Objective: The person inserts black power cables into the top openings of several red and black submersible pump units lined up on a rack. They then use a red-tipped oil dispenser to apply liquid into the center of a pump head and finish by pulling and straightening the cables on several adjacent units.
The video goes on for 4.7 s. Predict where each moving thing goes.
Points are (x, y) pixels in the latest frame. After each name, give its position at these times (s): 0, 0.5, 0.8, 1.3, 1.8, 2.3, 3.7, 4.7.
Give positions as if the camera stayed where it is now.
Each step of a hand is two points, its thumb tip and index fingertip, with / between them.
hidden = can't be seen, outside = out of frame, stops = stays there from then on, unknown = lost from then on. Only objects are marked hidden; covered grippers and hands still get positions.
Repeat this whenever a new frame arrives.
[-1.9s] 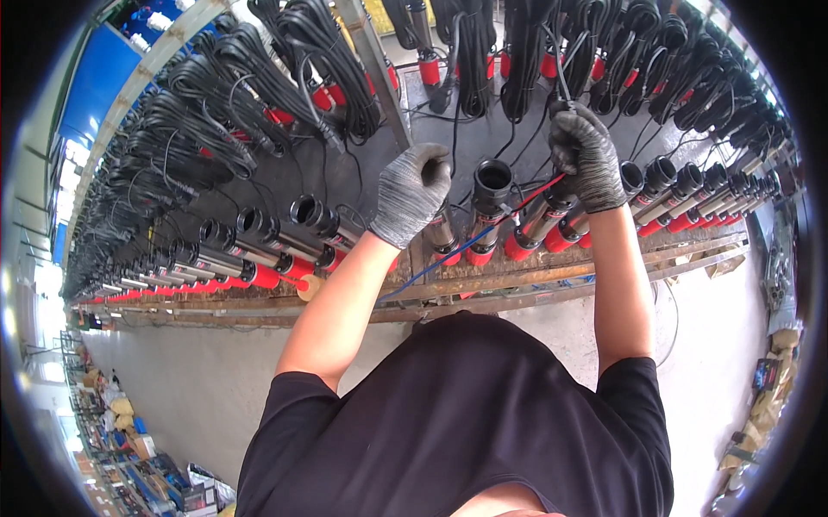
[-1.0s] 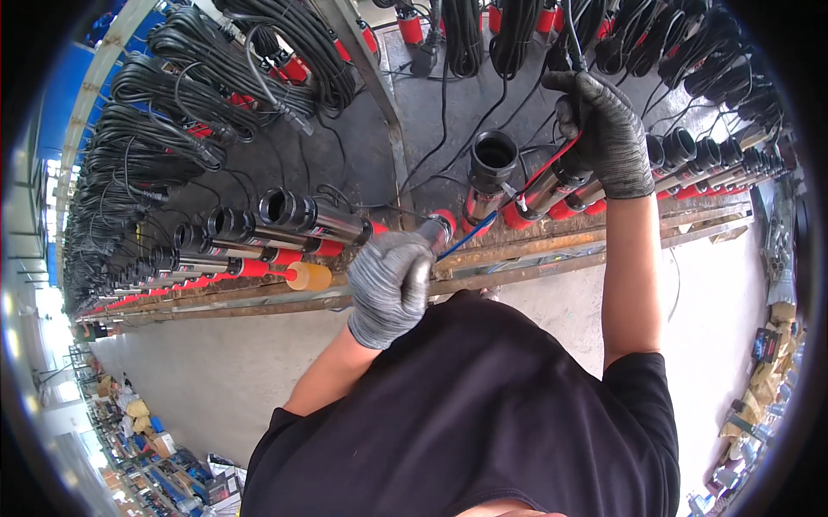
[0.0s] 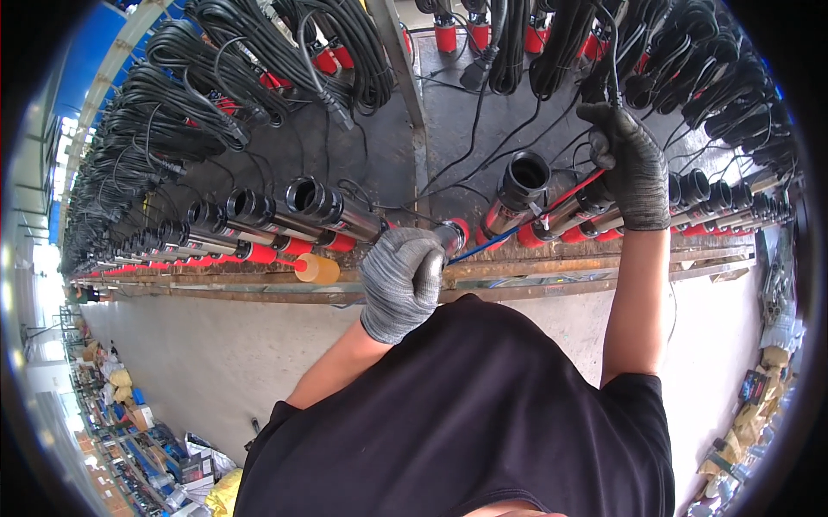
steel pump with red base and black top: (442, 240) (435, 243) (442, 260) (448, 264) (451, 264) (457, 257) (517, 204) (517, 204)
steel pump with red base and black top: (339, 212) (339, 212) (339, 212) (339, 212) (339, 212) (339, 212) (454, 206) (472, 186)
black test socket with red and blue wires: (613, 136) (619, 143) (622, 141) (626, 141) (627, 141) (626, 143) (660, 160) (660, 144)
bundled black power cable with plug: (608, 52) (606, 49) (608, 47) (596, 31) (597, 29) (615, 48) (625, 76) (625, 76)
bundled black power cable with plug: (556, 49) (556, 49) (556, 49) (556, 49) (556, 49) (556, 49) (556, 49) (635, 28)
left hand: (436, 251)/(434, 244) (435, 253)/(432, 248) (445, 249)/(440, 245) (465, 258)/(435, 212) (466, 258)/(437, 212) (471, 254)/(451, 211) (445, 152)/(452, 137) (648, 99)/(672, 96)
right hand: (621, 112)/(589, 111) (627, 114)/(602, 111) (628, 114)/(606, 110) (637, 110)/(609, 104) (639, 110)/(608, 101) (630, 112)/(606, 115) (665, 133)/(649, 122) (672, 126)/(640, 128)

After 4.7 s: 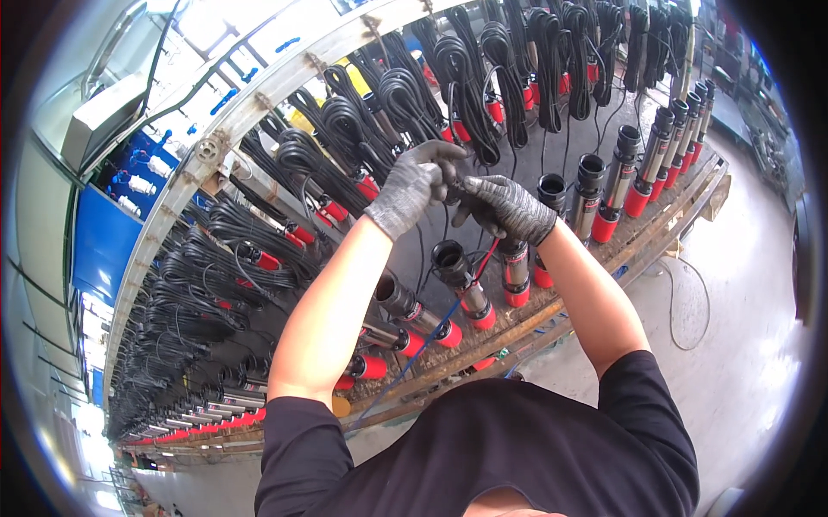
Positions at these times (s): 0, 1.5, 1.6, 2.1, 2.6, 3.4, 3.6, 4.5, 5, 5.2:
steel pump with red base and black top: (463, 284) (412, 321) (413, 323) (411, 319) (411, 334) (410, 331) (409, 331) (405, 351) (419, 348) (416, 350)
black test socket with red and blue wires: (474, 198) (492, 201) (495, 200) (497, 201) (488, 210) (494, 199) (499, 196) (504, 196) (509, 191) (508, 190)
bundled black power cable with plug: (417, 123) (448, 144) (457, 139) (466, 142) (453, 145) (464, 141) (468, 132) (465, 129) (462, 123) (460, 120)
left hand: (436, 178)/(460, 153) (398, 266)/(398, 253) (398, 265)/(399, 252) (398, 269)/(398, 259) (418, 333)/(414, 329) (411, 335)/(407, 331) (412, 334)/(408, 330) (412, 345)/(391, 322) (427, 343)/(389, 315) (424, 344)/(386, 318)
right hand: (468, 178)/(455, 199) (482, 182)/(467, 180) (484, 181)/(467, 179) (487, 186)/(473, 183) (477, 194)/(465, 201) (481, 180)/(468, 183) (488, 183)/(472, 189) (492, 174)/(486, 186) (495, 167)/(487, 176) (496, 166)/(484, 174)

